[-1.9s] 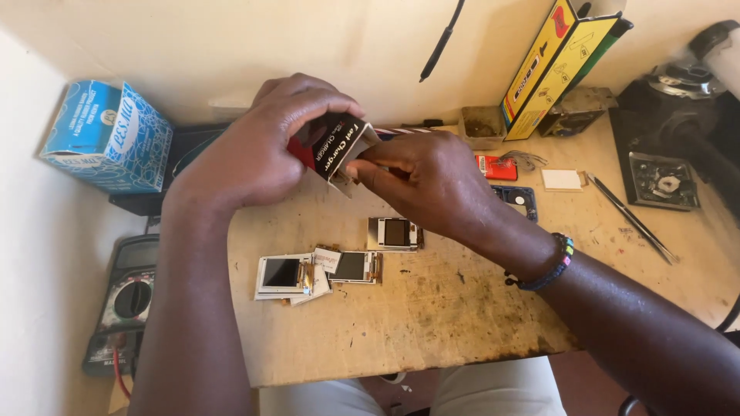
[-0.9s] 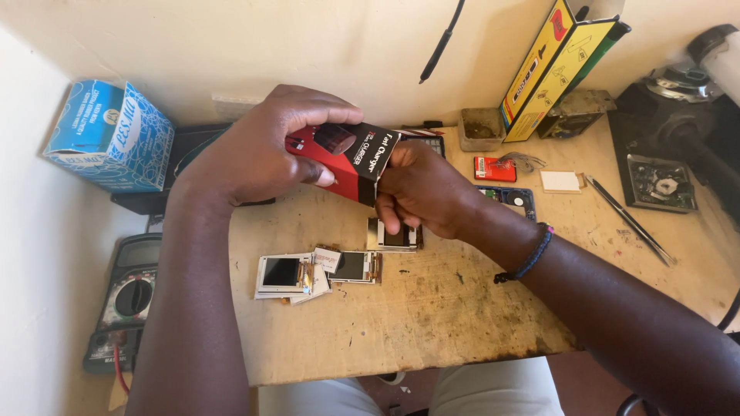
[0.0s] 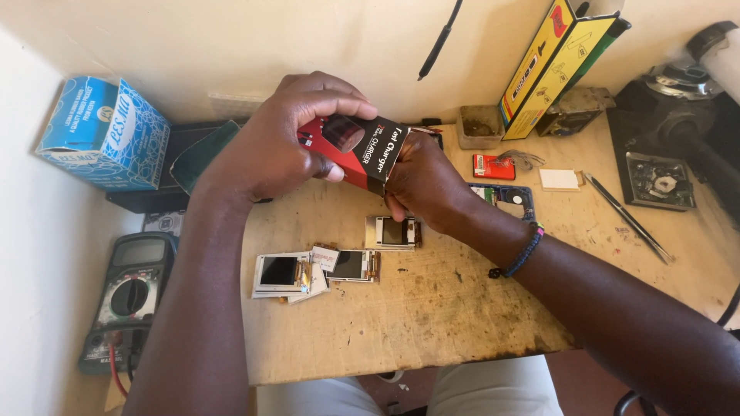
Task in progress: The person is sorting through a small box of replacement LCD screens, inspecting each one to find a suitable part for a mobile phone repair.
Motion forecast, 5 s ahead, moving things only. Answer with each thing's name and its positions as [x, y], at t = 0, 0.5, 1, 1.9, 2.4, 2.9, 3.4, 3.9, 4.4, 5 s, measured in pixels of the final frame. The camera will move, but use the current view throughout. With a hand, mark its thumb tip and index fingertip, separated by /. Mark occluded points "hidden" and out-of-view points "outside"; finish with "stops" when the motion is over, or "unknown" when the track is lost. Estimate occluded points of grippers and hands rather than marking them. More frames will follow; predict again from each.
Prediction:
red and black charger box: [353, 148] [349, 149] [342, 142] [316, 136] [316, 132] [322, 133] [321, 133] [319, 124] [313, 114] [313, 119]
large LCD screen with orange ribbon: hidden hidden hidden hidden hidden [363, 171] [363, 165] [366, 156] [385, 155] [379, 193]
left hand: [333, 185]/[372, 119] [326, 183]/[366, 115] [337, 161]/[334, 83] [304, 171]/[313, 96] [300, 168]/[308, 91] [301, 171]/[318, 89] [299, 169]/[315, 87] [302, 160]/[311, 75] [293, 155]/[295, 58] [286, 150]/[287, 51]
right hand: [352, 174]/[347, 163] [380, 174]/[346, 164] [370, 152]/[353, 159] [403, 168]/[403, 182] [406, 172]/[423, 187] [380, 157]/[372, 157] [384, 172]/[372, 168] [389, 139]/[399, 155] [421, 148]/[421, 127] [410, 172]/[409, 177]

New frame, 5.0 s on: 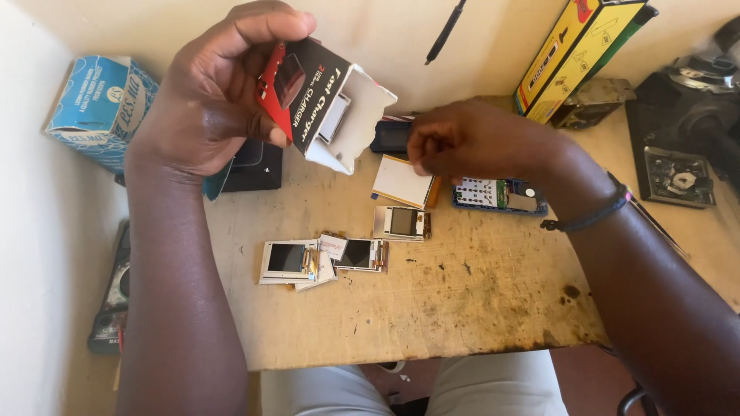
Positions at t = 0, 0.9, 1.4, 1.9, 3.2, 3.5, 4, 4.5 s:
red and black charger box: [324, 104] [342, 122] [341, 120] [340, 118] [336, 147] stops
large LCD screen with orange ribbon: [404, 181] [404, 181] [404, 181] [404, 181] [404, 181] [404, 181] [406, 149] [413, 117]
left hand: [295, 136]/[298, 33] [322, 162]/[337, 78] [324, 160]/[334, 81] [326, 158]/[333, 79] [306, 177]/[333, 108] [306, 177]/[332, 107] [305, 177]/[336, 95] [301, 157]/[333, 92]
right hand: [419, 162]/[419, 167] [370, 209]/[371, 216] [381, 169]/[390, 143] [365, 176]/[351, 137] [434, 149]/[430, 147] [431, 130]/[429, 131] [428, 133]/[417, 130] [445, 90]/[438, 86]

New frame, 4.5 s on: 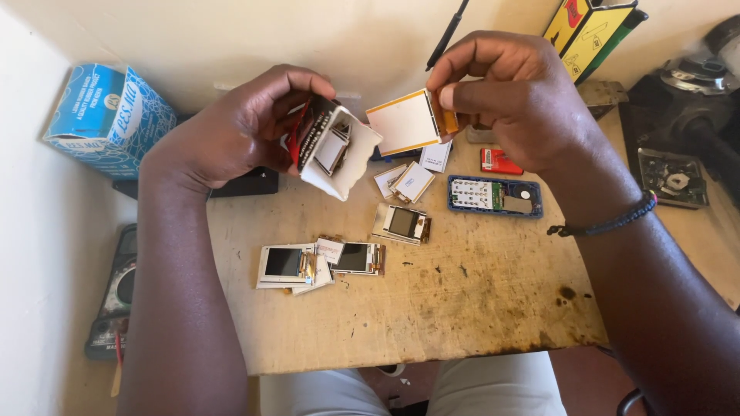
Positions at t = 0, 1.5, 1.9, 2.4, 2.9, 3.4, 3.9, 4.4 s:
large LCD screen with orange ribbon: [406, 121] [406, 131] [404, 136] [391, 153] [371, 138] [362, 135] [366, 125] hidden
left hand: [298, 160]/[328, 97] [311, 170]/[324, 106] [291, 161]/[323, 105] [287, 161]/[325, 106] [306, 169]/[333, 103] [307, 167]/[338, 100] [306, 167]/[336, 102] [301, 164]/[336, 101]
right hand: [439, 94]/[433, 89] [441, 98]/[428, 95] [447, 98]/[434, 86] [425, 111]/[415, 104] [394, 127]/[395, 106] [374, 139]/[382, 130] [387, 129]/[391, 112] [373, 145]/[366, 122]

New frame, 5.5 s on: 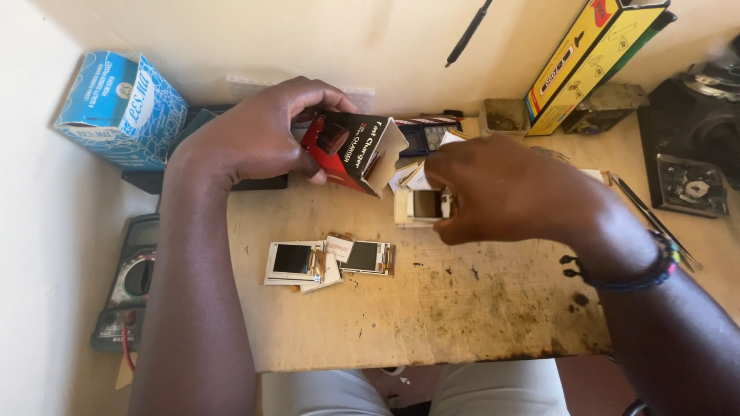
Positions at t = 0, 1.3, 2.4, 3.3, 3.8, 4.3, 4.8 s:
red and black charger box: [353, 150] [361, 122] [363, 151] [357, 120] [359, 123] [358, 136] [360, 143]
dark LCD screen with white frame: [365, 255] [363, 255] [397, 156] hidden hidden hidden hidden
cream-backed LCD screen with black print: [330, 274] [330, 274] [330, 274] [341, 268] [372, 228] [412, 136] [382, 146]
small white LCD screen with red print: [339, 247] [339, 247] [339, 247] [381, 231] [407, 221] [366, 224] [366, 224]
left hand: [312, 178]/[354, 114] [332, 165]/[346, 98] [323, 175]/[364, 112] [332, 159]/[344, 96] [322, 154]/[348, 99] [330, 171]/[353, 107] [334, 173]/[360, 114]
right hand: [440, 229]/[448, 202] [382, 285]/[387, 243] [415, 181]/[427, 151] [350, 292]/[339, 251] [384, 247]/[367, 210] [416, 161]/[417, 132] [398, 164]/[393, 122]

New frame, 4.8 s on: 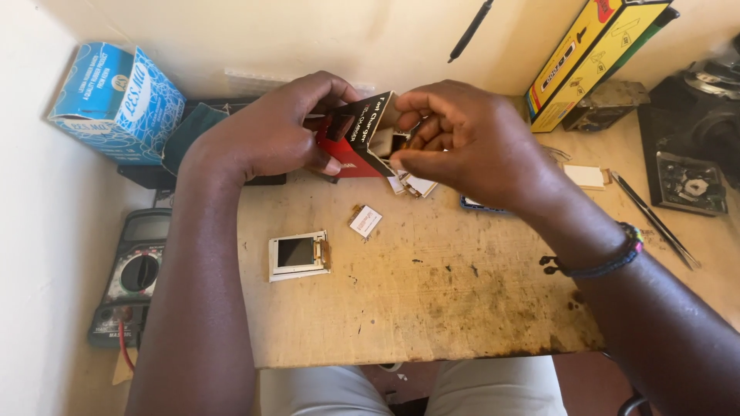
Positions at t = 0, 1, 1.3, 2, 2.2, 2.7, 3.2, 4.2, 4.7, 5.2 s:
red and black charger box: [358, 139] [364, 142] [365, 140] [361, 129] [359, 123] [364, 117] stops
stack of white-framed LCD screens: [298, 254] [298, 254] [298, 254] [298, 254] [298, 254] [298, 254] [357, 245] [365, 237] [364, 238] [393, 231]
small black LCD screen: hidden [396, 155] [402, 148] [461, 152] stops
left hand: [333, 169]/[359, 109] [332, 171]/[365, 107] [330, 171]/[362, 107] [323, 166]/[352, 102] [326, 163]/[351, 98] stops
right hand: [398, 160]/[393, 117] [396, 135]/[416, 154] [412, 131]/[424, 142] [468, 122]/[479, 138] [434, 153]/[440, 162] [319, 286]/[323, 228] [391, 247]/[360, 217] [395, 221]/[378, 208] [392, 252]/[366, 217] [429, 244]/[392, 206]

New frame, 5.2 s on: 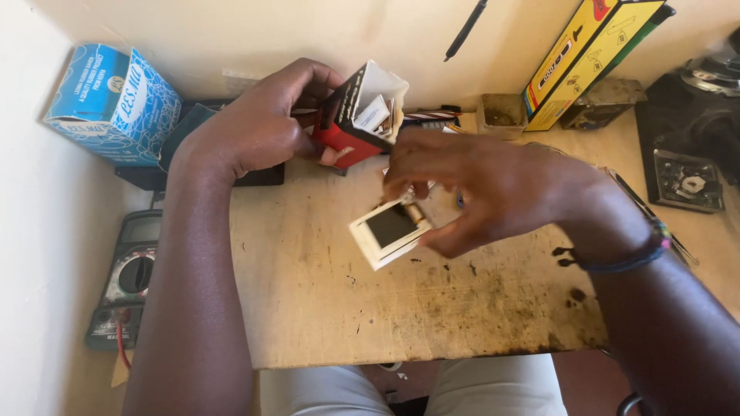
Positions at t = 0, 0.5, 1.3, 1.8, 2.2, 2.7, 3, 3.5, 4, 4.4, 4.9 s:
red and black charger box: [360, 117] [353, 138] [345, 106] [350, 114] [372, 140] [361, 110] [346, 81] [324, 133] [312, 107] [306, 109] [306, 109]
small white LCD screen with red print: [363, 220] [363, 220] [363, 220] [391, 215] hidden hidden hidden hidden hidden hidden hidden
stack of white-framed LCD screens: [391, 230] [407, 132] hidden hidden hidden hidden hidden hidden hidden hidden hidden
left hand: [328, 157]/[348, 93] [320, 165]/[356, 104] [329, 153]/[331, 91] [328, 158]/[337, 101] [328, 175]/[362, 121] [336, 159]/[356, 89] [332, 135]/[334, 58] [313, 162]/[334, 68] [326, 122]/[290, 46] [454, 157]/[451, 149] [440, 143]/[435, 137]
right hand: [428, 243]/[390, 205] [425, 162]/[430, 120] [414, 128]/[414, 131] [396, 224]/[378, 213] [403, 161]/[412, 154] [418, 107]/[416, 38] [360, 158]/[384, 51] [356, 141]/[336, 99] [462, 119]/[441, 116] [513, 143]/[498, 147] [496, 122]/[487, 119]

